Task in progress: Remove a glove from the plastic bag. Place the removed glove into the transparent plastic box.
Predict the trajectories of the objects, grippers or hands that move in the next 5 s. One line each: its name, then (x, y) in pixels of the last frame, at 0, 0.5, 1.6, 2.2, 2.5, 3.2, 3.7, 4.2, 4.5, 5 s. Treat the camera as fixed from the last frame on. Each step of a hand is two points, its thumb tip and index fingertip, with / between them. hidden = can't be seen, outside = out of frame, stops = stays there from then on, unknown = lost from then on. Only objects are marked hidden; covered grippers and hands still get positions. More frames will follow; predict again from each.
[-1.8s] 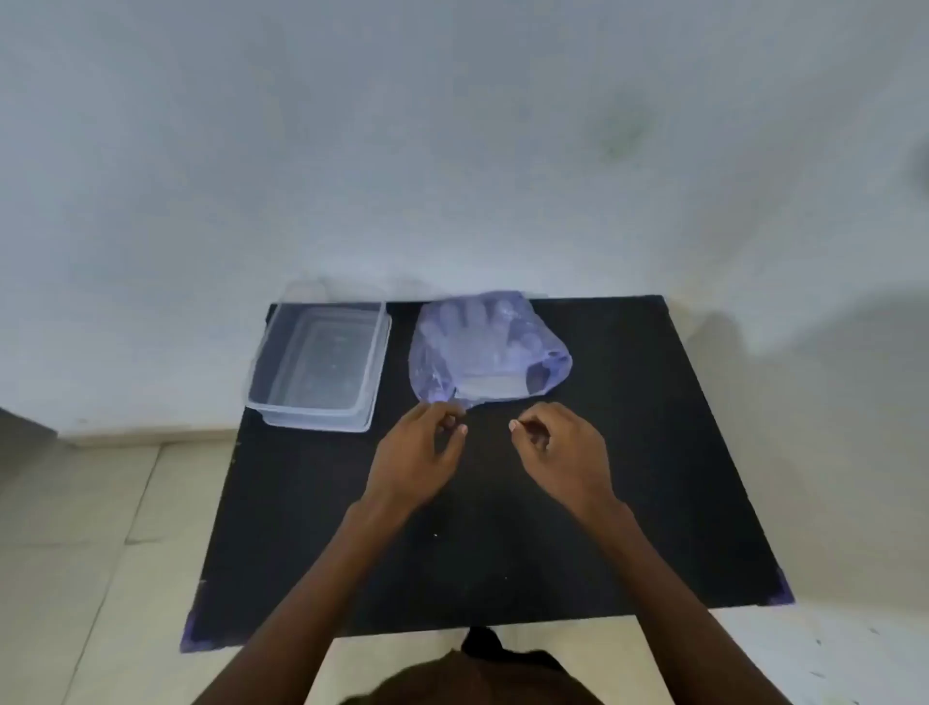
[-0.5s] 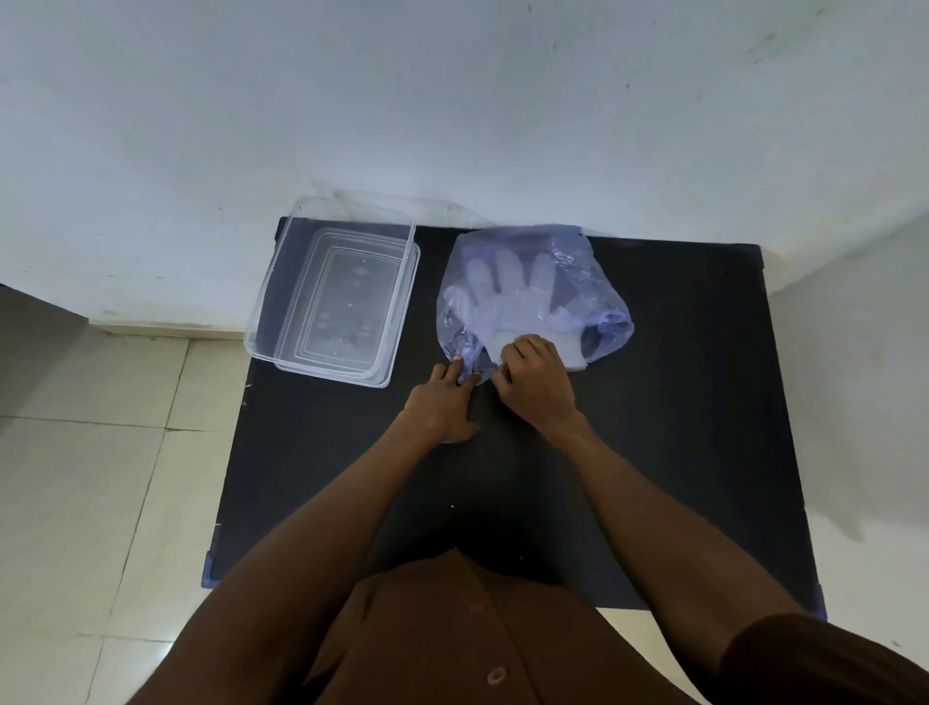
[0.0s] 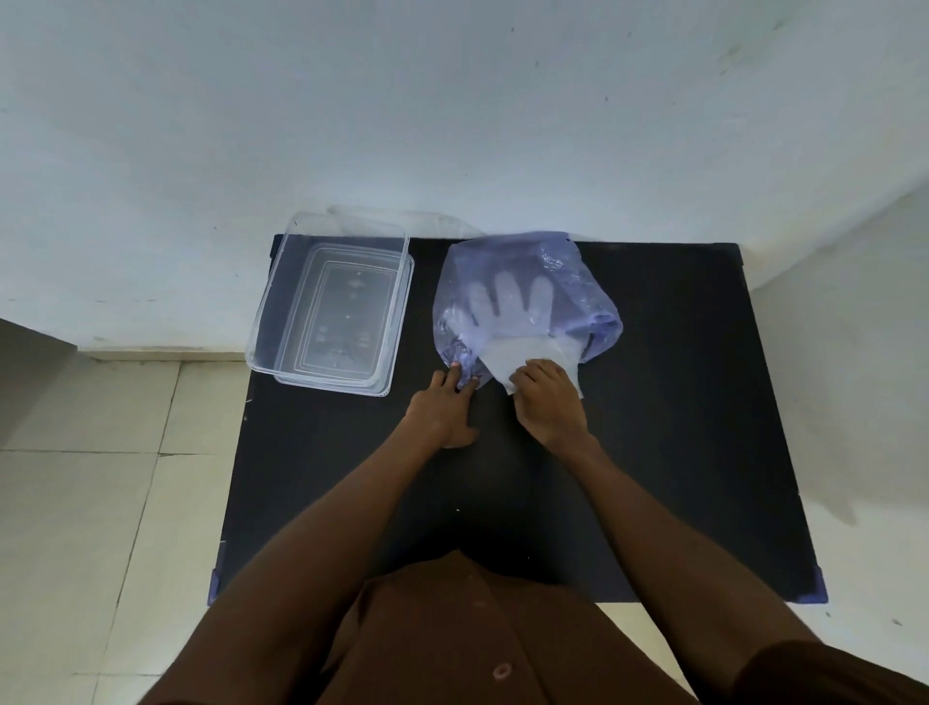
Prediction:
translucent plastic glove: (520, 337) (532, 392) (526, 447) (527, 454) (529, 454) (529, 449) (537, 441) (549, 442) (535, 449) (496, 445)
translucent plastic glove: hidden hidden hidden hidden hidden (512, 482) (515, 470) (531, 436) stops
left hand: (477, 434)/(474, 373) (472, 433)/(475, 373) (466, 452)/(472, 436) (460, 523)/(473, 510) (460, 528)/(482, 503) (464, 536)/(489, 497) (480, 510)/(490, 494) (509, 462)/(517, 460) (516, 399)/(537, 406) (478, 448)/(491, 415)
right hand: (527, 399)/(523, 394) (521, 447)/(525, 445) (482, 507)/(498, 484) (508, 501)/(506, 505) (491, 510)/(508, 493) (515, 489)/(517, 491) (532, 473)/(537, 474) (562, 462)/(566, 457) (517, 509)/(524, 499) (560, 446)/(579, 419)

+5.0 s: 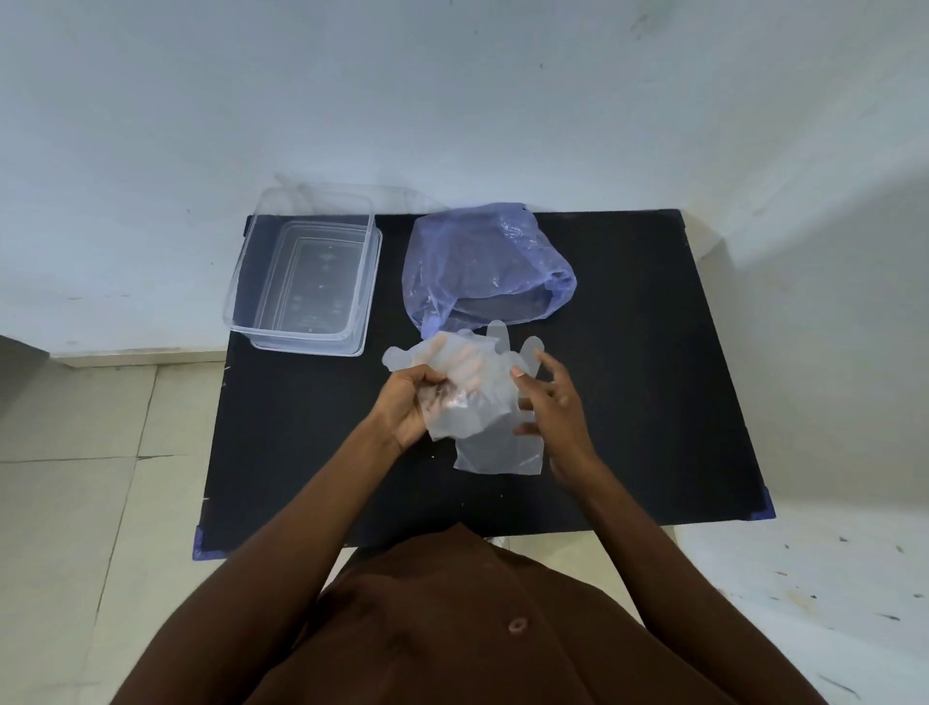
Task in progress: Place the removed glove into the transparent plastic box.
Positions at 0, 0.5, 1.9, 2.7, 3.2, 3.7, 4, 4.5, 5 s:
translucent plastic glove: (462, 381) (462, 419) (294, 264) (303, 262) (302, 266) (306, 275) (307, 279) (305, 274) (311, 270)
left hand: (445, 384)/(456, 357) (448, 419)/(457, 387) (253, 246)/(265, 251) (278, 270)/(270, 250) (291, 315)/(312, 300) (306, 316)/(324, 309) (304, 313)/(320, 301) (297, 311)/(314, 299) (298, 314)/(311, 301)
right hand: (517, 370)/(535, 351) (481, 399)/(483, 370) (321, 265)/(313, 231) (304, 285)/(325, 262) (298, 293)/(317, 271) (321, 278)/(314, 254) (326, 274)/(316, 245) (316, 277)/(315, 250) (311, 299)/(323, 282)

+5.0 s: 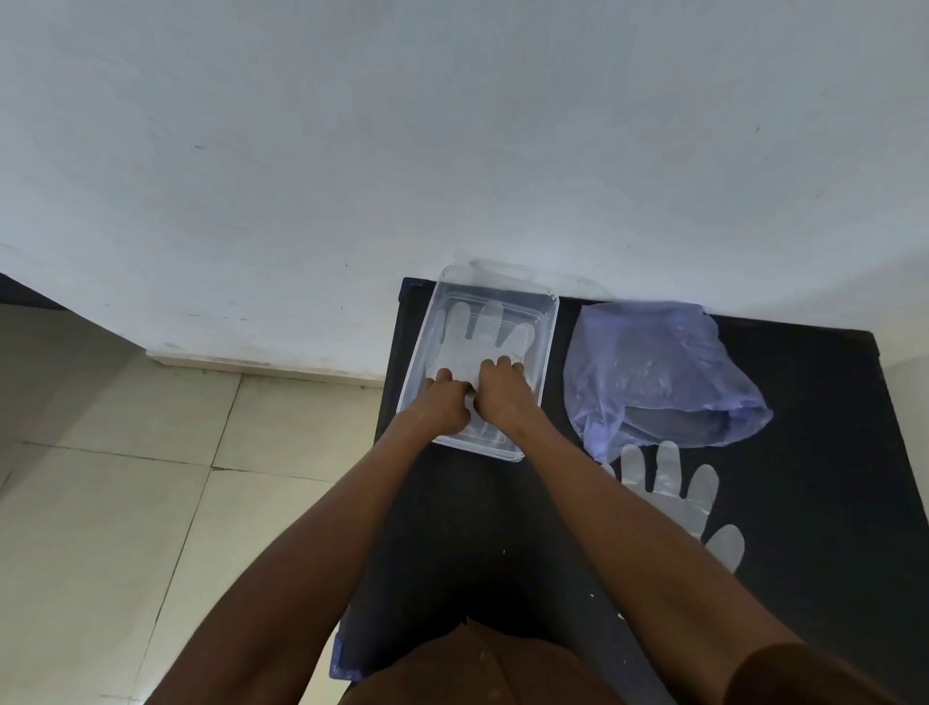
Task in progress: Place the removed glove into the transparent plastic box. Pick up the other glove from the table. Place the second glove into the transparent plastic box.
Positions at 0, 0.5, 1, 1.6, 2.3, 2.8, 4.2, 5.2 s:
translucent plastic glove: (676, 519) (676, 519) (676, 519) (663, 544) (678, 552) (667, 573) (512, 373) (485, 356)
left hand: (463, 409)/(470, 390) (494, 388)/(500, 378) (633, 514)/(634, 505) (637, 605)/(636, 587) (665, 618)/(675, 571) (657, 575)/(646, 543) (490, 374)/(477, 313) (477, 365)/(454, 326)
right hand: (474, 390)/(485, 370) (547, 384)/(544, 368) (686, 529)/(685, 520) (716, 614)/(727, 602) (727, 587)/(727, 548) (707, 597)/(697, 568) (547, 382)/(554, 347) (491, 385)/(512, 354)

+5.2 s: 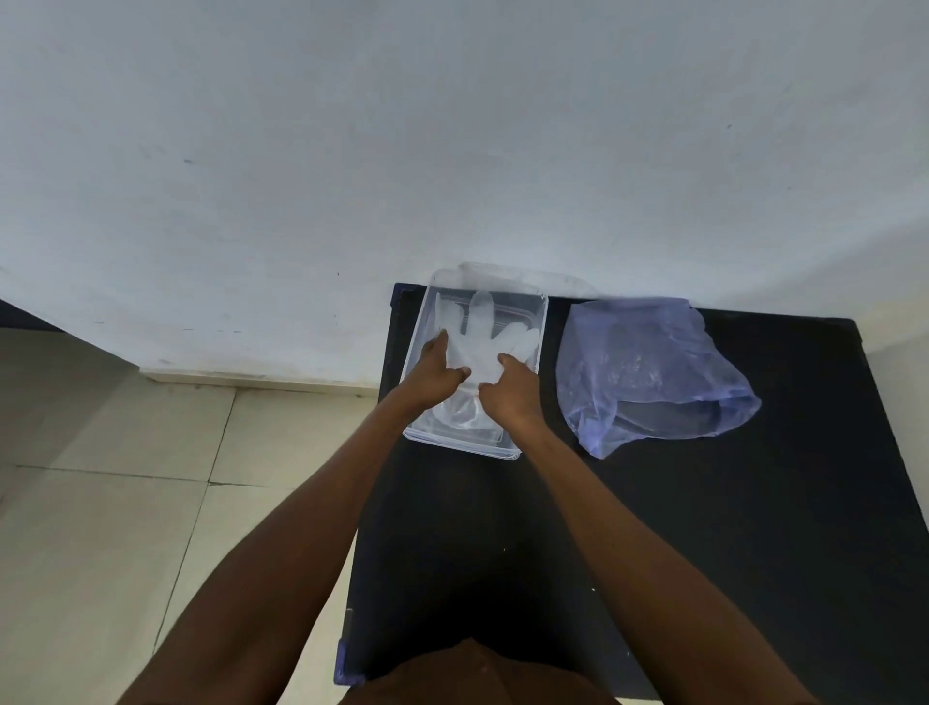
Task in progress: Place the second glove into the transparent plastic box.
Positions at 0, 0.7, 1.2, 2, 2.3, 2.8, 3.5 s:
left hand: (470, 366)/(446, 329) (455, 388)/(445, 350) (449, 405)/(465, 381) (452, 397)/(465, 383) (449, 395)/(458, 380) (453, 386)/(453, 362) (456, 367)/(456, 345)
right hand: (485, 384)/(504, 354) (464, 394)/(491, 370) (483, 411)/(491, 388) (489, 401)/(498, 389) (483, 390)/(497, 375) (485, 366)/(477, 347) (489, 343)/(482, 318)

